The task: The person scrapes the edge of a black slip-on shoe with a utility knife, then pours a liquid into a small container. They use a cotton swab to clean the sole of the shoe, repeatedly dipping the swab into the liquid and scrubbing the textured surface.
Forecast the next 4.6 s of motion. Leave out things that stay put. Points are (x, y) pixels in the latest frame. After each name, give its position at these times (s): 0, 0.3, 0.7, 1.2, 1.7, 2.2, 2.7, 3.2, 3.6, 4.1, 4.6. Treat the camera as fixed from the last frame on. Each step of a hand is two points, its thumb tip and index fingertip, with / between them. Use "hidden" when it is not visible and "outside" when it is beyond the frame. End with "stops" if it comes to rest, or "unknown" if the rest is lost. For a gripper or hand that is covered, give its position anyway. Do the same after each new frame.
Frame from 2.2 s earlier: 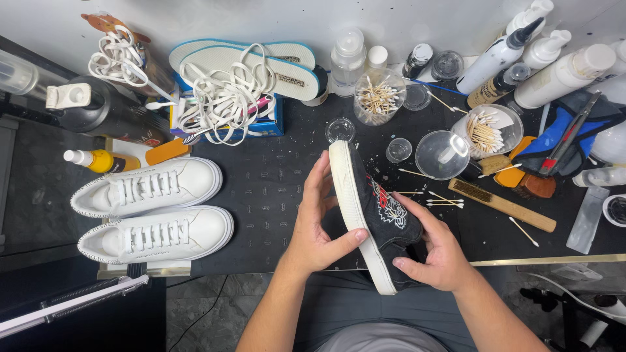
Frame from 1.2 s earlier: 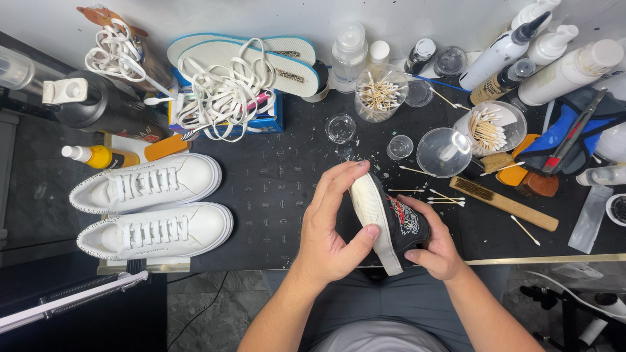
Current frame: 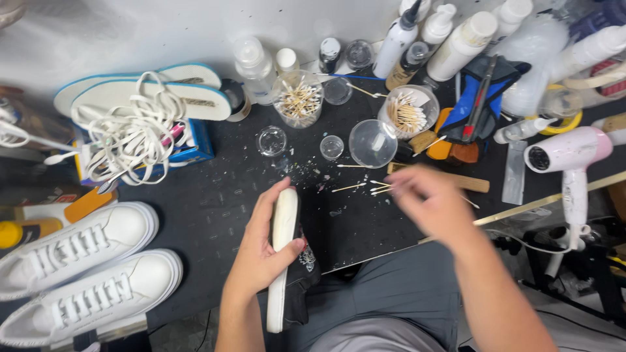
red and black utility knife: (479, 98) (479, 94) (493, 102) (469, 122) (434, 152) (379, 199) (324, 232) (325, 234) (326, 234) (328, 236) (328, 239)
blue and gray cloth: (479, 100) (479, 100) (478, 101) (493, 111) (490, 114) (447, 124) stops
left hand: (299, 245)/(288, 185) (300, 258)/(294, 196) (301, 264)/(289, 200) (302, 261)/(291, 198) (304, 259)/(292, 196) (304, 267)/(293, 201) stops
right hand: (396, 191)/(391, 182) (470, 108)/(485, 99) (494, 102)/(498, 94) (499, 113)/(497, 109) (500, 108)/(506, 100) (378, 208)/(375, 184) (336, 236)/(319, 223) (338, 239)/(321, 224) (341, 238)/(324, 225) (340, 241)/(324, 228) (338, 244)/(320, 230)

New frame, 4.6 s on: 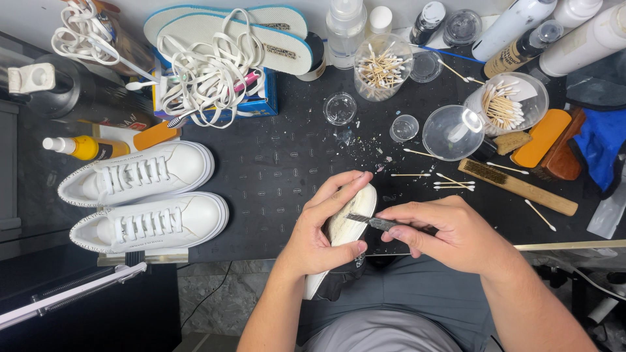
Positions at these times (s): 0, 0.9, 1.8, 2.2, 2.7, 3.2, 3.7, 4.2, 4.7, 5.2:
left hand: (363, 250)/(368, 179) (362, 248)/(367, 176) (363, 244)/(365, 173) (363, 242)/(362, 170) (362, 238)/(360, 165) (362, 237)/(361, 164) (361, 237)/(359, 164) (341, 235)/(340, 160) (342, 229)/(333, 157) (349, 226)/(333, 158)
right hand: (398, 234)/(381, 214) (398, 236)/(385, 217) (400, 237)/(385, 216) (392, 236)/(379, 216) (389, 233)/(376, 213) (387, 235)/(374, 216) (395, 232)/(382, 213) (376, 236)/(378, 213) (373, 233)/(377, 209) (374, 231)/(377, 206)

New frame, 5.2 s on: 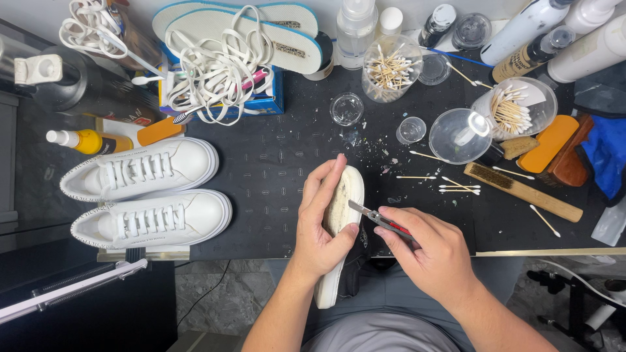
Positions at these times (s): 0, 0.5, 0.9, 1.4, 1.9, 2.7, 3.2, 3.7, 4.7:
black slip-on shoe: (341, 238) (341, 237) (341, 237) (341, 236) (342, 238) (345, 236) (323, 225) (300, 218) (326, 209)
red and black utility knife: (389, 225) (387, 225) (384, 223) (382, 219) (383, 213) (392, 208) (408, 200) (424, 197) (600, 143)
left hand: (355, 228)/(341, 159) (355, 227)/(339, 158) (353, 225)/(337, 157) (355, 223)/(338, 159) (353, 226)/(339, 159) (363, 228)/(325, 151) (272, 206)/(283, 139) (237, 193)/(242, 132) (270, 185)/(280, 129)
right hand: (380, 233)/(384, 208) (376, 233)/(380, 208) (373, 231)/(377, 207) (372, 227)/(376, 204) (374, 221)/(379, 198) (381, 215)/(378, 183) (407, 211)/(395, 189) (416, 205)/(420, 185) (580, 167)/(617, 135)

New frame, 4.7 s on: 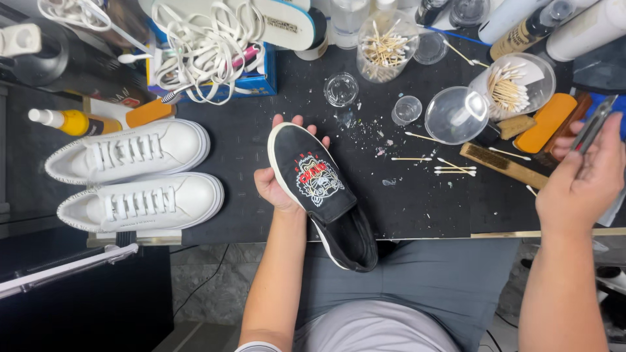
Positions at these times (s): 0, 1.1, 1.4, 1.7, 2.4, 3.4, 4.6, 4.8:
black slip-on shoe: (323, 196) (332, 207) (335, 201) (334, 201) (324, 186) (297, 175) stops
red and black utility knife: (591, 129) (601, 137) stops
cotton swab: (456, 166) (456, 166) (456, 166) (456, 166) (456, 166) (468, 176) hidden hidden
left hand: (268, 171)/(278, 116) (259, 179)/(250, 160) (261, 201)/(261, 184) (261, 228)/(257, 186) (233, 199)/(246, 152) (209, 174)/(250, 126) (215, 170)/(245, 120) (215, 169)/(248, 122)
right hand: (572, 154)/(608, 121) (387, 237)/(401, 188) (411, 187)/(398, 162) (420, 176)/(396, 159) (413, 190)/(400, 155) (479, 189)/(482, 179) (428, 126)/(432, 123) (428, 125)/(433, 124)

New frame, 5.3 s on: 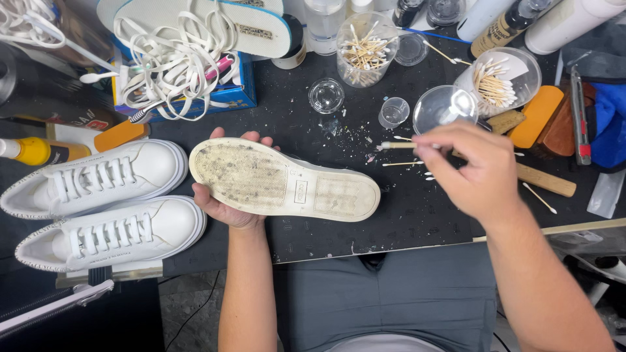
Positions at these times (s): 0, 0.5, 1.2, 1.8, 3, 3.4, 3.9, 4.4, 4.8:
black slip-on shoe: (285, 184) (284, 184) (284, 185) (286, 185) (302, 207) (300, 191) stops
cotton swab: (406, 146) (393, 194) (378, 203) (377, 208) (444, 168) (433, 162) stops
left hand: (192, 186)/(221, 132) (193, 183)/(221, 132) (196, 183)/(220, 132) (198, 183)/(223, 132) (344, 268)/(384, 232) (349, 259)/(375, 201) (398, 158)/(387, 96) (403, 133)/(392, 85) (407, 129)/(396, 98)
right hand: (423, 150)/(418, 143) (387, 197)/(383, 187) (383, 205)/(377, 195) (384, 209)/(378, 201) (455, 173)/(457, 167) (451, 170)/(453, 164) outside outside outside

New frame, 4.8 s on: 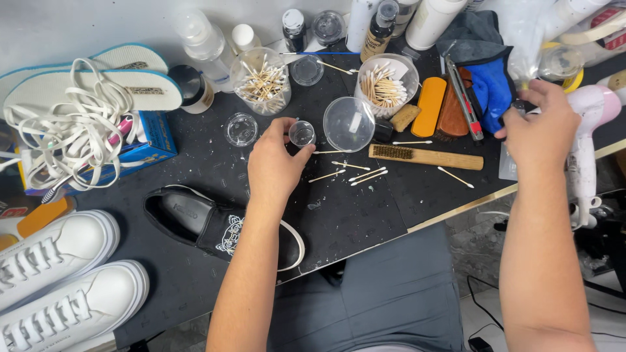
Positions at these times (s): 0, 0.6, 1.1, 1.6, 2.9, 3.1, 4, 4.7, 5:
small clear plastic cup: (301, 134) (302, 132) (297, 132) (300, 137) (271, 103) (276, 111) (295, 144) stops
small clear squeeze bottle: (528, 83) (490, 98) (449, 113) (346, 138) (377, 154) (378, 153) (350, 153) (325, 134) (322, 135)
left hand: (312, 148)/(294, 123) (314, 148)/(294, 124) (308, 147)/(289, 122) (305, 152)/(290, 124) (285, 121)/(257, 89) (245, 87)/(245, 45) (302, 161)/(285, 128) stops
right hand: (513, 113)/(536, 88) (526, 88)/(543, 74) (431, 130)/(450, 101) (350, 154)/(348, 125) (375, 168)/(385, 143) (375, 167)/(386, 142) (357, 166)/(358, 141) (334, 141)/(322, 126) (332, 141)/(319, 126)

